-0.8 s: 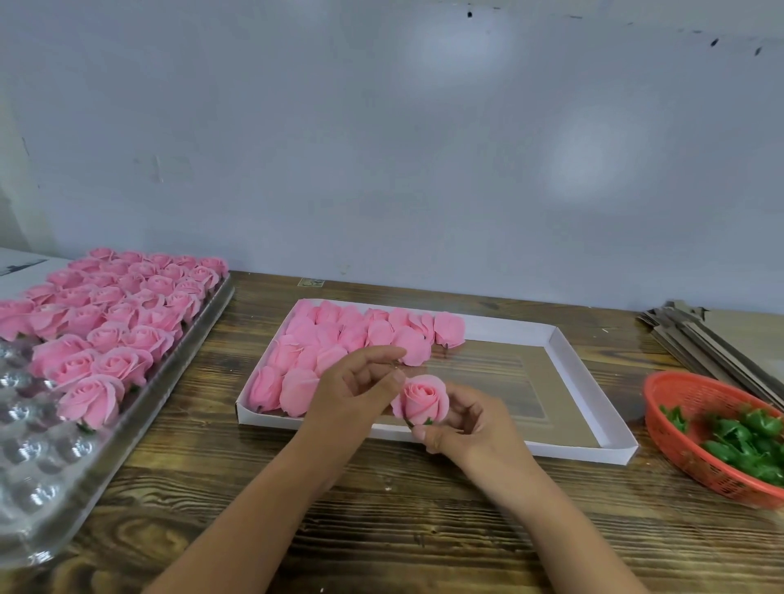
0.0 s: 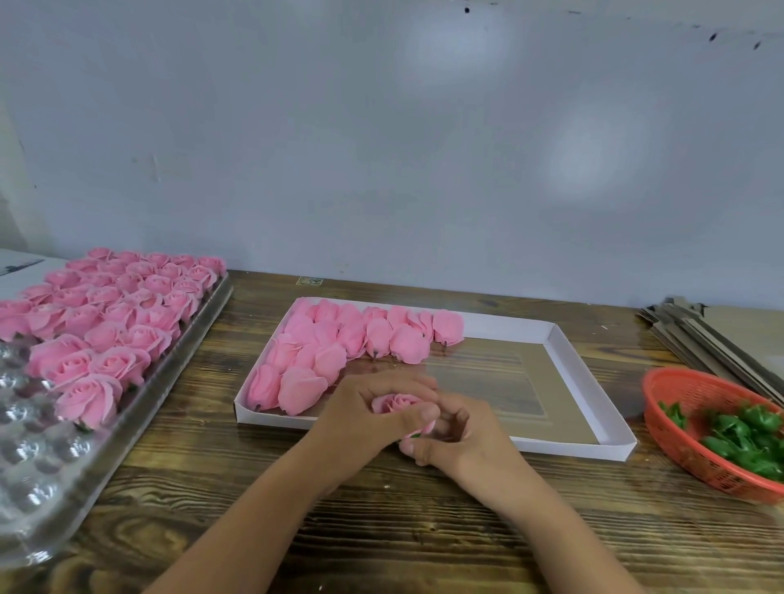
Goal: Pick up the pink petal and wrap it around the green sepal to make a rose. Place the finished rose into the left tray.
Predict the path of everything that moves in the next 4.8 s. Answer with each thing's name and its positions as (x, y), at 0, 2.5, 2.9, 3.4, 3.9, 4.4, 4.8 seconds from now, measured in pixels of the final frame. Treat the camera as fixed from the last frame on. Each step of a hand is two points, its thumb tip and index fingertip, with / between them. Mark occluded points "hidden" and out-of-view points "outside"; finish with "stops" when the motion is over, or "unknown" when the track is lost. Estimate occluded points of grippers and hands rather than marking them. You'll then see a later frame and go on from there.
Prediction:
pink rose with green sepal: (402, 414) hidden hidden hidden hidden hidden (44, 396)
right hand: (397, 441)/(390, 406) (427, 410)/(421, 370) (428, 409)/(420, 373) (430, 411)/(417, 378) (433, 413)/(419, 383) (433, 410)/(420, 387) (452, 391)/(442, 379)

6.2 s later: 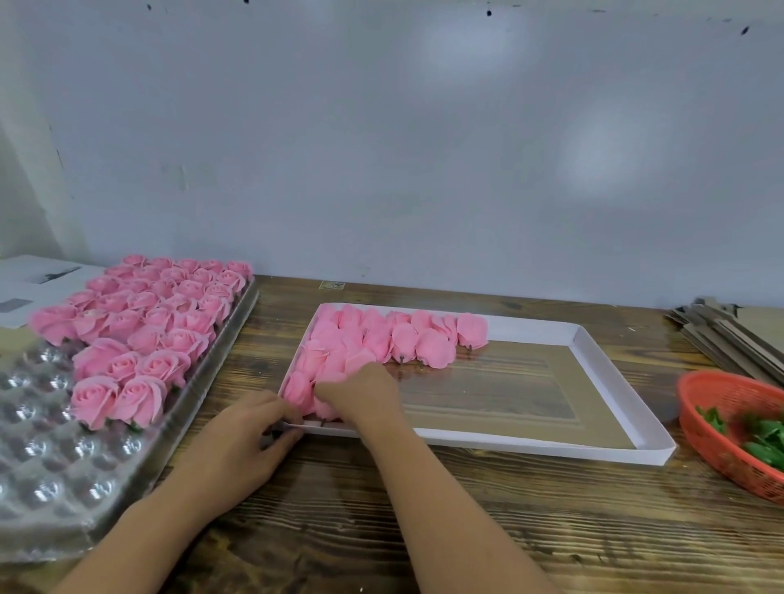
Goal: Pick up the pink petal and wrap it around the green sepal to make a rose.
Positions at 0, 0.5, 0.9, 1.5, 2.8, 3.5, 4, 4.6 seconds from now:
pink rose petal head: (328, 397) (435, 369) (455, 376) (428, 386) (406, 415) (406, 412) (429, 403) (432, 394)
left hand: (299, 442)/(306, 433) (349, 401)/(357, 396) (454, 384)/(448, 372) (487, 411)/(470, 370) (436, 364)/(438, 398) (426, 363)/(429, 395) (443, 408)/(440, 382) (449, 404)/(437, 369)
right hand: (322, 394)/(333, 388) (438, 374)/(455, 368) (461, 380)/(447, 362) (438, 403)/(395, 379) (410, 403)/(388, 447) (401, 417)/(385, 418) (447, 369)/(408, 415) (428, 399)/(429, 371)

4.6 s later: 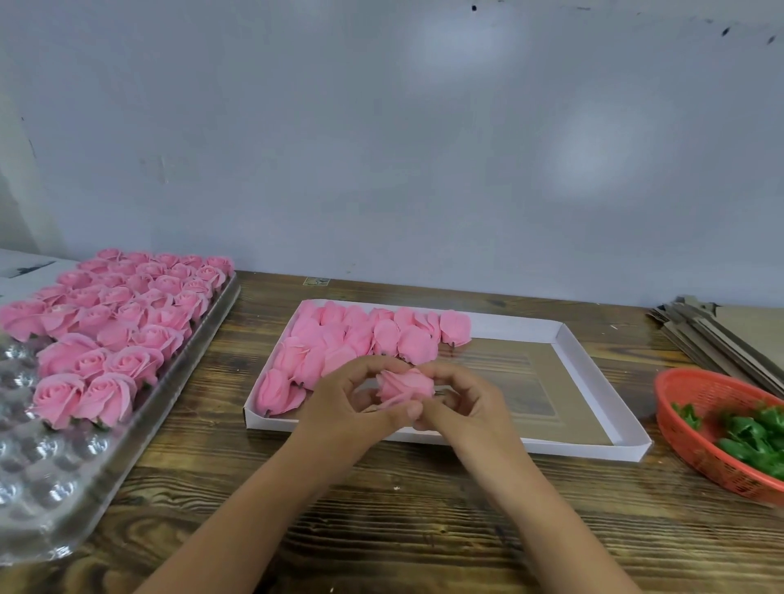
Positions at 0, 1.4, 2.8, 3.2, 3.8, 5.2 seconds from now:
left hand: (423, 401)/(413, 365) (412, 408)/(411, 375) (414, 408)/(412, 384) (403, 404)/(406, 380) stops
right hand: (404, 396)/(405, 368) (413, 387)/(399, 369) (413, 392)/(401, 375) (512, 351)/(496, 343) (674, 430)/(699, 429) (722, 412)/(730, 422)

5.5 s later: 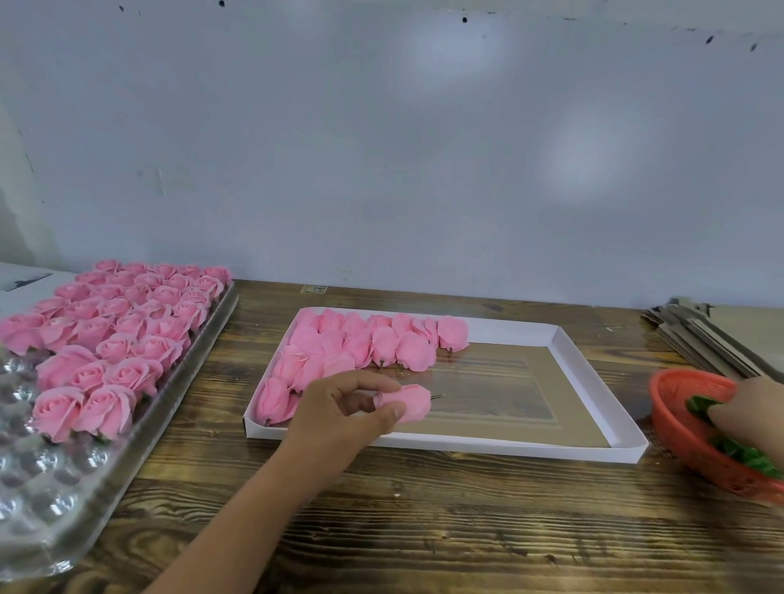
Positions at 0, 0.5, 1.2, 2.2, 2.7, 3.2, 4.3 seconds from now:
right hand: (704, 410)/(732, 432) (717, 417)/(741, 433) (699, 344)/(703, 391) (446, 389)/(414, 370) (450, 408)/(430, 378) (436, 406)/(426, 371) (433, 415)/(423, 385)

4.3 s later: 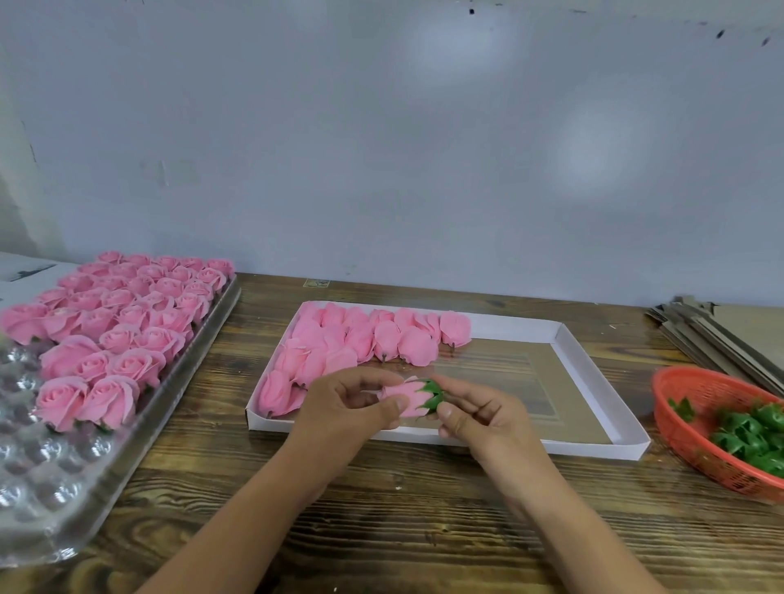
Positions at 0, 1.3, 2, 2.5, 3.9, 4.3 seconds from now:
pink rose petal head: (407, 398) (409, 408) (409, 396) (412, 392) (417, 426) (419, 416)
green sepal: (431, 396) (431, 406) (431, 410) (418, 421) hidden hidden
left hand: (408, 402)/(405, 378) (412, 417)/(412, 386) (424, 419)/(406, 352) (416, 416)/(403, 345) (424, 401)/(436, 405) (441, 446)/(443, 389)
right hand: (436, 410)/(426, 379) (425, 423)/(419, 390) (410, 424)/(417, 392) (425, 418)/(415, 395) (404, 446)/(395, 411) (404, 434)/(394, 401)

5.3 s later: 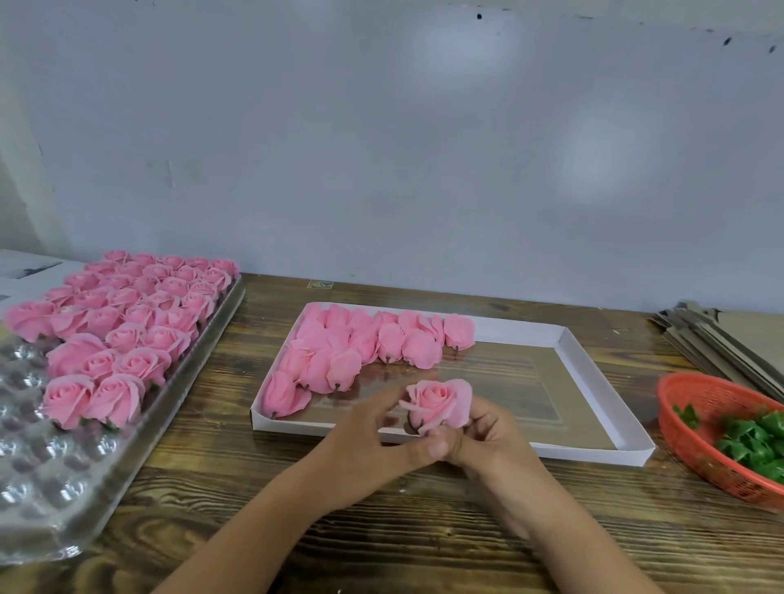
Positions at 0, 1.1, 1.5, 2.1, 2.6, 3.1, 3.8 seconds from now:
pink rose petal head: (437, 405) (423, 415) (411, 432) (418, 434) (415, 420) (434, 390) (419, 385)
left hand: (450, 438)/(450, 376) (398, 385)/(424, 361) (445, 437)/(458, 411) (418, 387)/(442, 397) (450, 440)/(454, 394) (427, 406)/(430, 377) (425, 399)/(423, 372)
right hand: (422, 428)/(408, 407) (414, 435)/(400, 420) (406, 449)/(389, 434) (407, 451)/(393, 443) (407, 439)/(389, 418) (432, 406)/(414, 393) (435, 412)/(425, 395)

